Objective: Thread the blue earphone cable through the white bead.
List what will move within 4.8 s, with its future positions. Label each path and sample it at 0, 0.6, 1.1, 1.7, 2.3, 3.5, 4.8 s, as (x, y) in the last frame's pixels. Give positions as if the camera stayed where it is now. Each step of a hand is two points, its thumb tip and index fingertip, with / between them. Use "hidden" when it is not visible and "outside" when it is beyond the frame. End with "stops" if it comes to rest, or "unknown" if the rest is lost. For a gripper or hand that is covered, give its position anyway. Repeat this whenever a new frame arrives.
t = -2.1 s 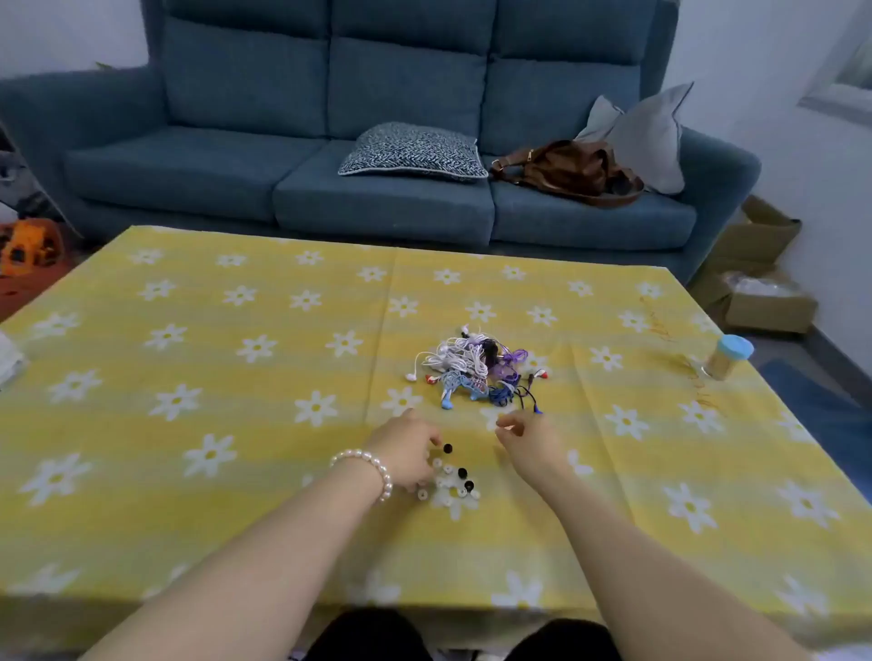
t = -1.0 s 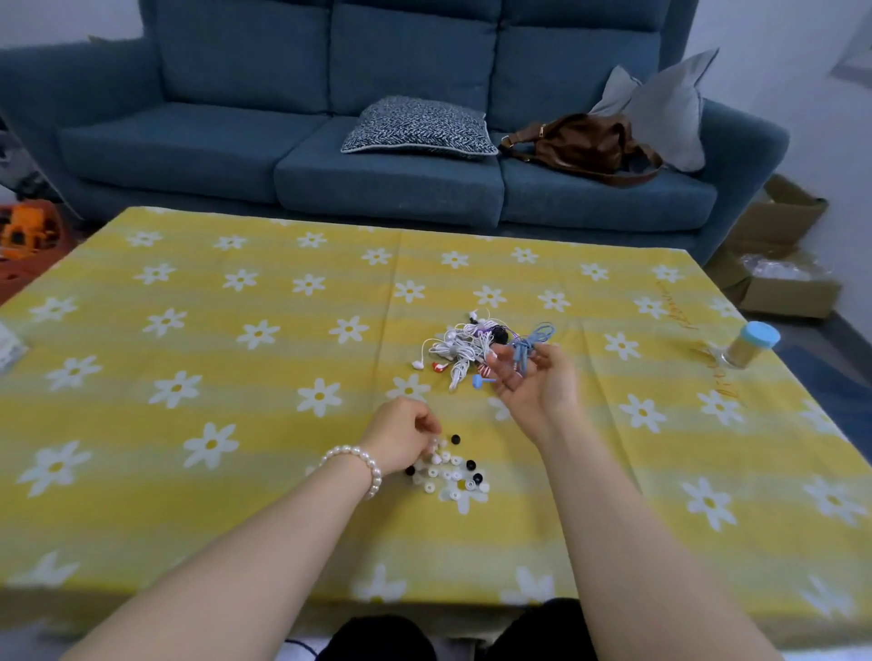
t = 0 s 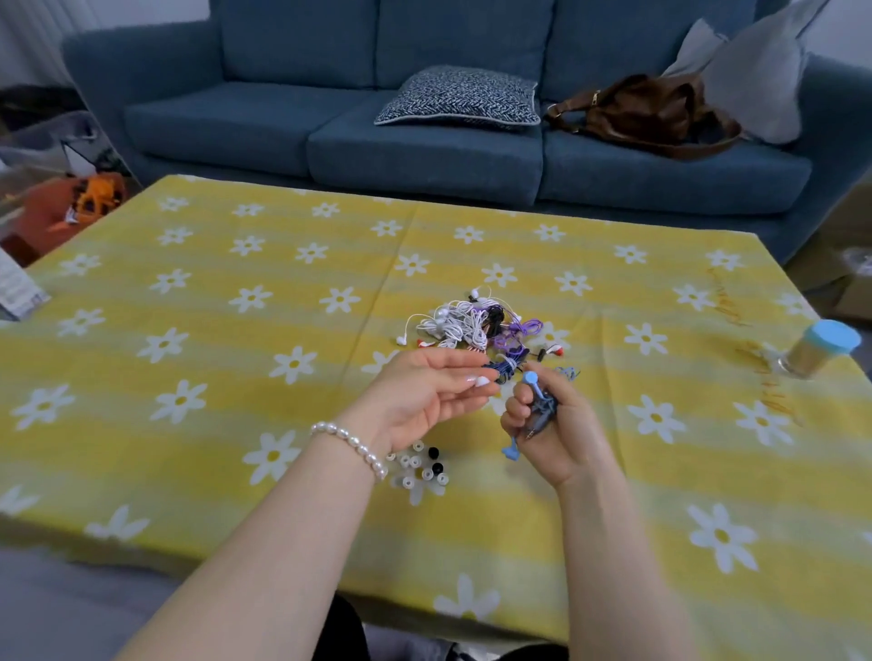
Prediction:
light blue earphones: (540, 409) (506, 405) (497, 408) (506, 382) (485, 384) (449, 376) (467, 377)
white ear tip bead: hidden hidden hidden hidden (429, 390) (432, 347) (448, 336)
left hand: (472, 384)/(487, 365) (401, 427)/(406, 420) (410, 445)/(423, 424) (405, 419)/(424, 421) (418, 401)/(428, 385) (429, 361)/(429, 335) (444, 354)/(445, 328)
right hand: (522, 364)/(529, 379) (468, 406)/(474, 392) (479, 383)/(469, 380) (497, 338)/(477, 329) (470, 345)/(461, 342) (443, 345)/(436, 341) (458, 336)/(459, 328)

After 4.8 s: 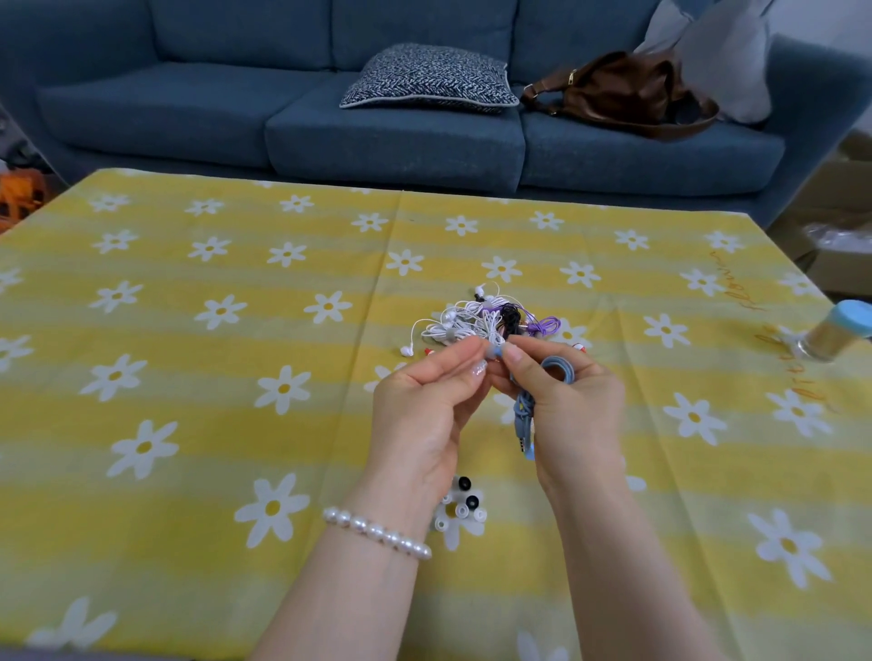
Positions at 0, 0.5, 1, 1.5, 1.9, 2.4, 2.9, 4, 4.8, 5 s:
white ear tip bead: (488, 350) hidden hidden hidden (492, 344) hidden hidden (506, 342) (494, 347) (516, 333)
left hand: (484, 371)/(485, 341) (499, 367)/(505, 337) (491, 365)/(501, 341) (493, 367)/(502, 338) (492, 354)/(498, 337) (484, 343)/(500, 335) (484, 351)/(494, 338) (496, 346)/(513, 332) (490, 349)/(501, 347) (483, 337)/(495, 343)
right hand: (501, 350)/(504, 340) (504, 348)/(511, 337) (511, 350)/(515, 337) (499, 350)/(508, 336) (507, 346)/(507, 333) (500, 344)/(502, 329) (499, 347)/(505, 332) (513, 343)/(512, 334) (499, 347)/(502, 332) (525, 338)/(518, 321)

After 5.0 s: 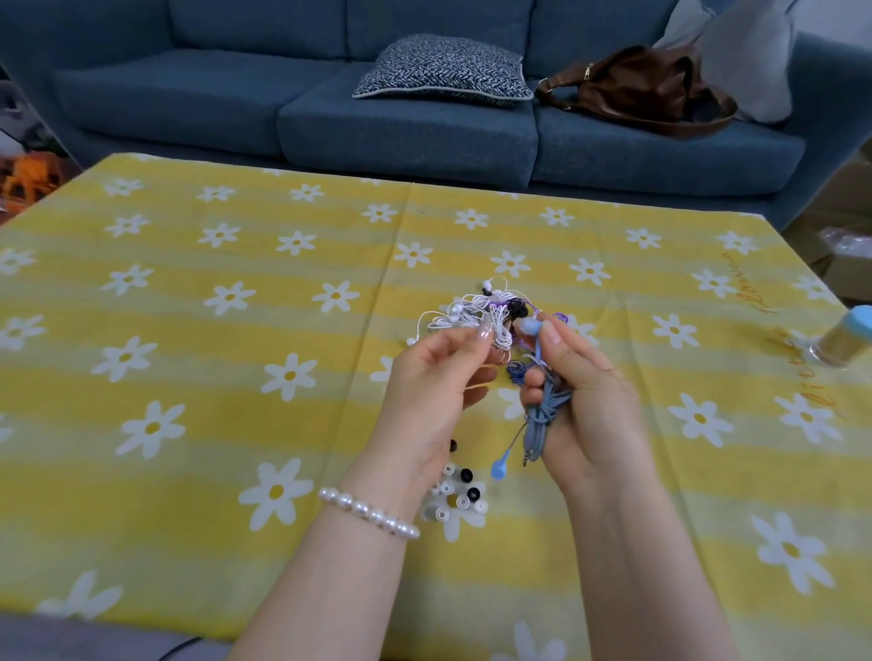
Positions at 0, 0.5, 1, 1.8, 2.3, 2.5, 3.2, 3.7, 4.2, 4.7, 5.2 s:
light blue earphones: (544, 403) (525, 409) (558, 405) (486, 416) (480, 411) (492, 434) (506, 415) (487, 423) (504, 424) (513, 418) (526, 415)
white ear tip bead: (523, 326) (487, 338) (587, 309) hidden hidden hidden hidden hidden hidden hidden hidden
white ear tip bead: hidden hidden hidden (402, 481) (402, 481) (402, 481) (448, 414) (479, 368) (498, 353) (500, 340) hidden
left hand: (490, 329)/(502, 336) (490, 337)/(489, 330) (499, 332)/(551, 402) (486, 356)/(487, 359) (472, 350)/(468, 339) (467, 351)/(467, 356) (407, 469)/(408, 455) (487, 382)/(484, 360) (498, 362)/(511, 336) (497, 350)/(510, 335) (510, 353)/(523, 329)
right hand: (532, 331)/(526, 314) (495, 340)/(495, 329) (591, 314)/(578, 310) (500, 382)/(495, 380) (476, 365)/(479, 348) (478, 353)/(480, 357) (516, 343)/(520, 362) (511, 359)/(497, 362) (523, 347)/(504, 350) (514, 335)/(510, 338) (527, 328)/(527, 331)

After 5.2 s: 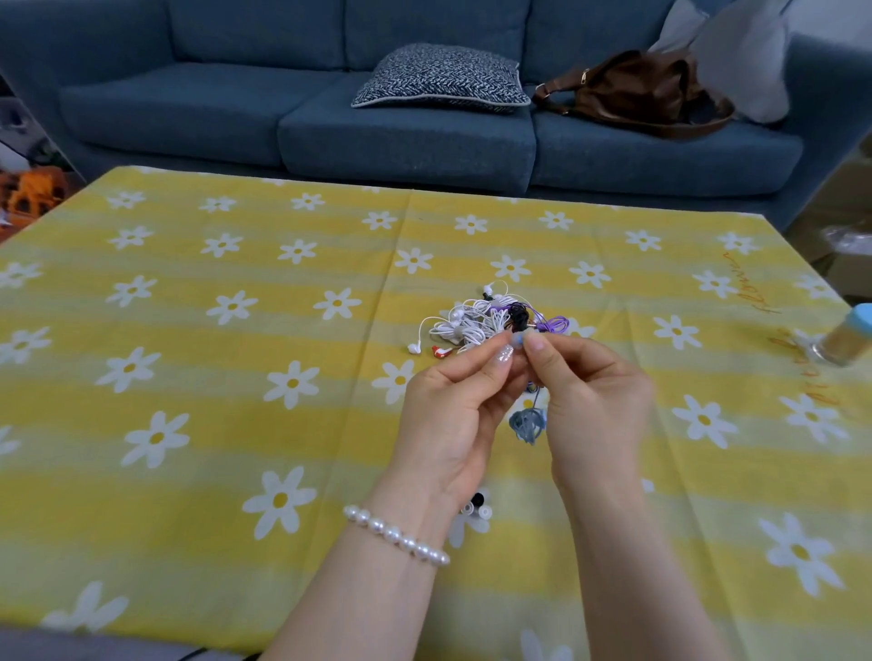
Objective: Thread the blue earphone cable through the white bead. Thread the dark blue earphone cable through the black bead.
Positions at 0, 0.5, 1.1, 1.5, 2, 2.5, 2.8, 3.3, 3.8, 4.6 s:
light blue earphones: (527, 420) (532, 411) (509, 418) (522, 417) (521, 416) (516, 420) (507, 422) (410, 349) (306, 365) (352, 364)
white ear tip bead: hidden hidden (502, 348) (499, 353) (499, 349) (498, 346) (533, 319) hidden hidden hidden
left hand: (510, 358)/(523, 334) (506, 355)/(525, 332) (503, 355)/(514, 351) (500, 361)/(508, 358) (497, 352)/(512, 352) (500, 348)/(507, 346) (517, 399)/(504, 333) (436, 342)/(438, 340) (316, 355)/(317, 346) (437, 423)/(455, 424)
right hand: (527, 332)/(527, 335) (524, 334)/(516, 332) (509, 342)/(501, 350) (503, 351)/(498, 351) (506, 344)/(498, 348) (508, 341)/(498, 348) (544, 319)/(528, 324) (546, 345)/(534, 338) (594, 397)/(568, 375) (559, 375)/(555, 367)

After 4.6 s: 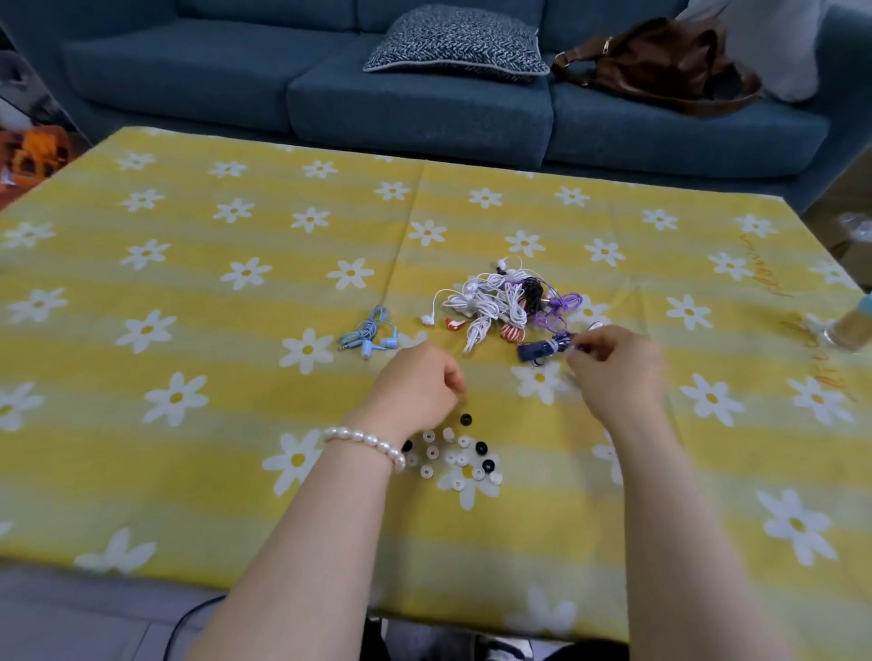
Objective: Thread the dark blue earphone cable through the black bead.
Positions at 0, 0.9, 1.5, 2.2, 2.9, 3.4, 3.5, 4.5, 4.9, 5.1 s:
dark blue earphones: (544, 349) (571, 409) (566, 386) (552, 378) (566, 393) (554, 384) (555, 382) (551, 394) (559, 400) (552, 391)
black ear tip bead: (466, 420) (504, 367) (548, 305) (541, 314) (545, 316) (547, 315) (548, 314) (545, 309) (542, 322) (547, 311)
left hand: (451, 392)/(469, 393) (510, 358)/(512, 343) (539, 324)/(560, 302) (537, 318)/(546, 313) (535, 324)/(555, 316) (540, 330)/(561, 311) (542, 329)/(564, 308) (532, 318)/(547, 298) (526, 327)/(550, 324) (533, 323)/(546, 291)
right hand: (573, 349)/(569, 342) (587, 306)/(586, 308) (597, 315)/(579, 287) (549, 324)/(547, 309) (554, 318)/(555, 307) (549, 319)/(552, 307) (551, 317)/(553, 306) (545, 319)/(546, 304) (541, 327)/(536, 313) (547, 322)/(548, 314)

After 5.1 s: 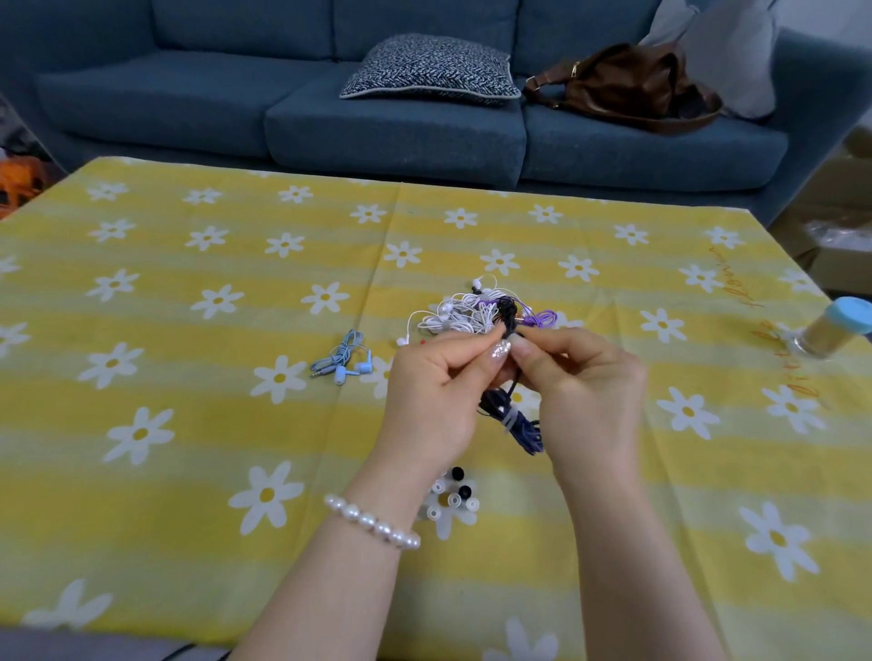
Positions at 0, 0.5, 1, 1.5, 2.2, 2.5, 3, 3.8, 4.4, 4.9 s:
dark blue earphones: (512, 418) (505, 412) (513, 418) (497, 422) (494, 420) (517, 396) (501, 395) (500, 429) (555, 404) (545, 405)
black ear tip bead: (508, 335) (501, 329) (495, 350) (498, 339) (511, 329) (554, 303) (552, 336) (532, 388) (517, 428) (524, 429)
black ear tip bead: (458, 474) (458, 474) (458, 474) (458, 474) (458, 474) (458, 474) (458, 474) (458, 474) (458, 474) (472, 414)
left hand: (497, 346)/(509, 314) (492, 337)/(501, 324) (485, 343)/(503, 354) (491, 342)/(497, 334) (461, 320)/(479, 324) (483, 342)/(510, 386) (484, 344)/(493, 342) (499, 364)/(507, 360) (452, 465)/(462, 455) (480, 438)/(480, 430)
right hand: (512, 345)/(511, 337) (504, 335)/(502, 322) (495, 354)/(501, 337) (498, 344)/(496, 333) (517, 332)/(515, 326) (562, 315)/(550, 311) (555, 336)/(548, 338) (497, 356)/(504, 345) (545, 334)/(555, 320) (536, 342)/(552, 322)

